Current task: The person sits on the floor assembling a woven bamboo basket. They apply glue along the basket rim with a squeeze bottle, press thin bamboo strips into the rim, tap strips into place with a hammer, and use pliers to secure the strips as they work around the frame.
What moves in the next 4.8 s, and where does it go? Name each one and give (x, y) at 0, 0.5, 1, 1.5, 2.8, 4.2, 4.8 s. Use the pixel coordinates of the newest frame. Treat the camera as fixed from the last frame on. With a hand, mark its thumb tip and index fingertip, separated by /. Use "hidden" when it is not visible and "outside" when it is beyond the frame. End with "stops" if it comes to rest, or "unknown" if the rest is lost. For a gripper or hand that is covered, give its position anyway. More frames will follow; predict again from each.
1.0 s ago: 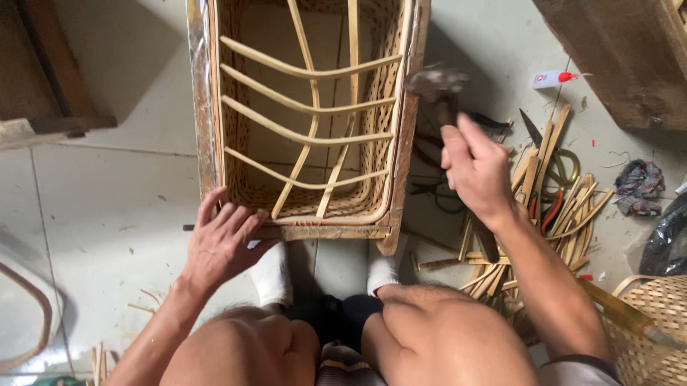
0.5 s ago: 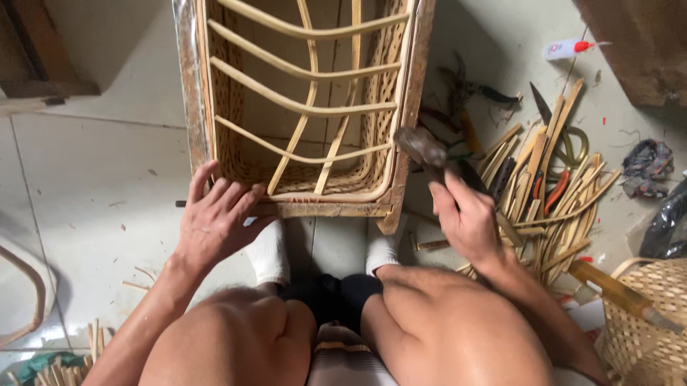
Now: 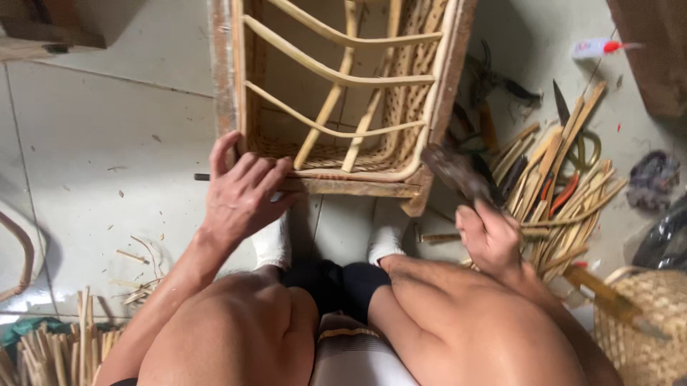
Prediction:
woven basket in wooden frame: (338, 66) (351, 58) (373, 11) (364, 27) (349, 20) (339, 5) (302, 84)
hammer: (466, 184) (391, 201) (231, 171) (498, 185) (463, 213) stops
left hand: (295, 190)/(286, 159) (260, 171)/(244, 141) (206, 145)/(232, 123) (250, 117)/(238, 95) (315, 189)/(300, 153) outside (172, 138)/(156, 164)
right hand: (464, 212)/(463, 212) (416, 216)/(406, 185) (292, 180)/(271, 144) (472, 200)/(471, 194) (402, 201)/(437, 174) (499, 84)/(512, 34) (507, 7)/outside

